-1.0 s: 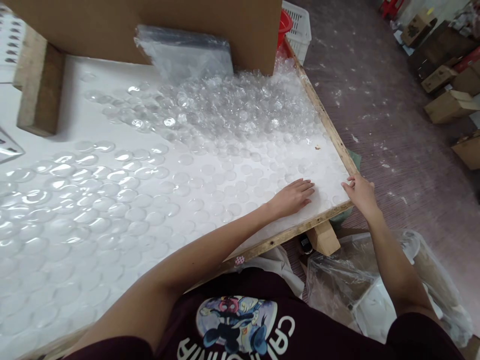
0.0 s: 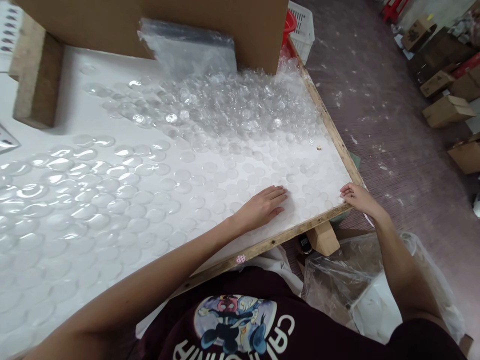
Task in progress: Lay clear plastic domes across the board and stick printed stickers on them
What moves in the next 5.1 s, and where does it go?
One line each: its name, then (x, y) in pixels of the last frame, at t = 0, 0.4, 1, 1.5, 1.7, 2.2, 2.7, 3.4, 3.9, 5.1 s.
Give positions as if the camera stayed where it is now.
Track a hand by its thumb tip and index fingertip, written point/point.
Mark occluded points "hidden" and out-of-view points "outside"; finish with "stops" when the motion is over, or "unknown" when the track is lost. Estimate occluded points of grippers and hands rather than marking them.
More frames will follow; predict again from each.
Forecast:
clear plastic dome: hidden hidden hidden (298, 188) (298, 189) (295, 181) (293, 180) (304, 171) (311, 176) (317, 177)
left hand: (284, 208)/(291, 198) (286, 210)/(292, 199) (287, 210)/(293, 198) (290, 195)/(294, 191) (289, 191)/(293, 189) (282, 183)/(291, 178) (273, 185)/(278, 180) (290, 183)/(295, 184) (295, 181)/(299, 178) (300, 175)/(302, 173)
right hand: (346, 199)/(341, 194) (357, 186)/(351, 183) (337, 187)/(335, 187) (299, 191)/(296, 190) (296, 194)/(295, 190) (295, 184)/(291, 180) (294, 182)/(292, 184) (304, 173)/(302, 168) (308, 177)/(306, 173) (315, 179)/(312, 177)

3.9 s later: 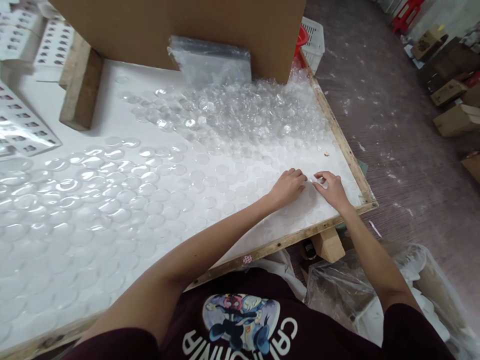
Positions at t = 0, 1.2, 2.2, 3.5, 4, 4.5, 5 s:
left hand: (302, 186)/(306, 183) (307, 179)/(309, 178) (277, 226)/(285, 220) (261, 224)/(270, 217) (265, 218)/(268, 217) (266, 219)/(272, 215) (270, 221)/(275, 215)
right hand: (315, 182)/(313, 178) (322, 184)/(319, 182) (309, 197)/(307, 194) (282, 211)/(281, 205) (287, 209)/(287, 204) (277, 211)/(273, 205) (280, 210)/(279, 204)

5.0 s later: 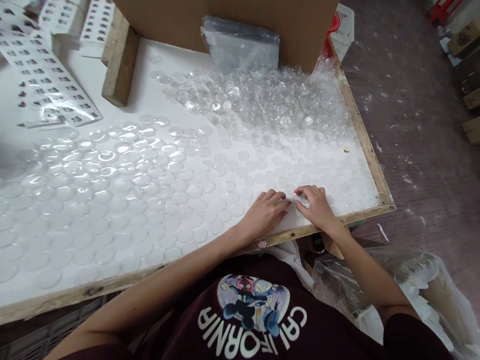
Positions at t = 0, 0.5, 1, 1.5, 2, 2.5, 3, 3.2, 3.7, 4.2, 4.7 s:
clear plastic dome: (295, 198) (302, 199) (308, 164) (302, 157) (310, 153) (303, 147) (303, 147) (305, 147) hidden hidden hidden
left hand: (285, 210)/(290, 205) (288, 215)/(293, 209) (290, 214)/(296, 208) (291, 159)/(296, 157) (292, 151)/(298, 152) (281, 151)/(286, 152) (282, 149)/(286, 150) (283, 150)/(287, 147) (288, 153)/(292, 144) (288, 150)/(293, 143) (269, 152)/(272, 144)
right hand: (295, 201)/(294, 195) (300, 202)/(298, 197) (305, 167)/(301, 163) (304, 162)/(299, 158) (308, 155)/(303, 151) (301, 151)/(297, 148) (301, 151)/(297, 148) (302, 150)/(298, 147) (302, 148)/(301, 144) (301, 147)/(301, 144) (305, 147)/(303, 143)

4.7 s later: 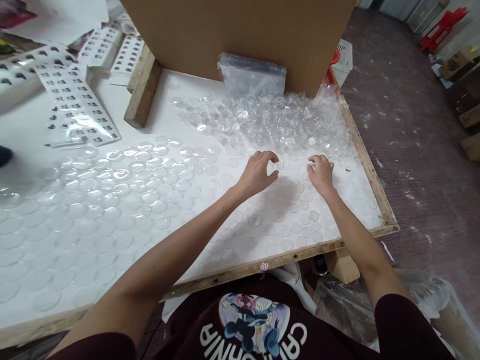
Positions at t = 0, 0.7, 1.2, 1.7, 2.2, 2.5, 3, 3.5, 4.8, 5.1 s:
left hand: (275, 172)/(278, 164) (285, 182)/(289, 183) (292, 192)/(296, 187) (307, 178)/(312, 179) (302, 171)/(308, 173) (302, 171)/(307, 173) (299, 170)/(305, 169) (306, 182)/(309, 180) (316, 217)/(319, 189) (315, 217)/(319, 188)
right hand: (309, 166)/(307, 162) (328, 170)/(325, 169) (322, 177)/(319, 174) (323, 175)/(321, 173) (328, 173)/(325, 168) (323, 174)/(319, 172) (309, 174)/(308, 174) (314, 172)/(311, 168) (325, 200)/(331, 180) (351, 198)/(353, 183)

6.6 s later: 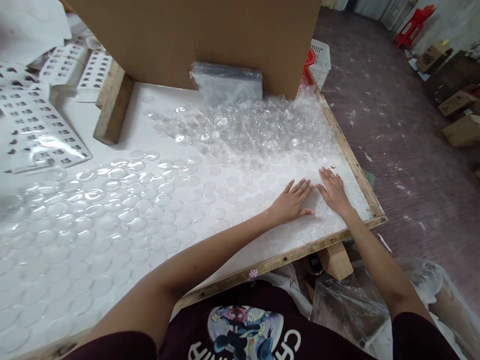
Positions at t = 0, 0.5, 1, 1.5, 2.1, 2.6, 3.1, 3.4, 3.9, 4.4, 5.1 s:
left hand: (315, 214)/(314, 186) (309, 199)/(306, 178) (307, 201)/(304, 180) (296, 207)/(294, 184) (250, 218)/(247, 191) (260, 239)/(259, 208) (250, 230)/(244, 198) (241, 214)/(234, 184) (242, 213)/(236, 184) (239, 219)/(234, 188) (229, 224)/(220, 192)
right hand: (317, 184)/(317, 170) (311, 178)/(306, 174) (304, 170)/(298, 169) (298, 177)/(295, 176) (298, 178)/(297, 181) (300, 177)/(298, 176) (265, 209)/(261, 187) (261, 214)/(255, 190) (253, 207)/(251, 182) (242, 213)/(240, 187) (229, 218)/(227, 193)

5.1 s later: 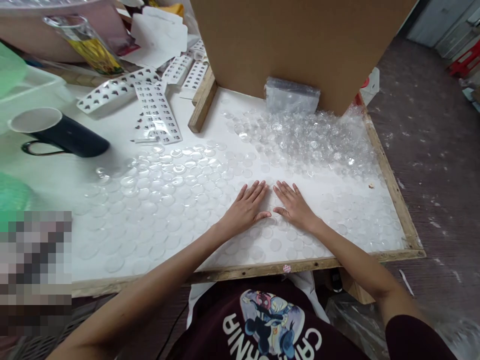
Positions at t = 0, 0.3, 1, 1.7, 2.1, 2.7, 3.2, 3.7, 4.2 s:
left hand: (271, 215)/(270, 185) (269, 222)/(265, 189) (276, 231)/(278, 222) (279, 237)/(284, 233) (283, 230)/(281, 229) (276, 246)/(278, 243) (229, 247)/(234, 240) (245, 267)/(252, 250) (257, 275)/(264, 258)
right hand: (272, 210)/(272, 187) (279, 212)/(279, 189) (284, 227)/(282, 200) (290, 226)/(289, 200) (289, 229)/(290, 201) (283, 230)/(284, 202) (275, 234)/(273, 205) (276, 231)/(275, 202) (281, 231)/(281, 203)

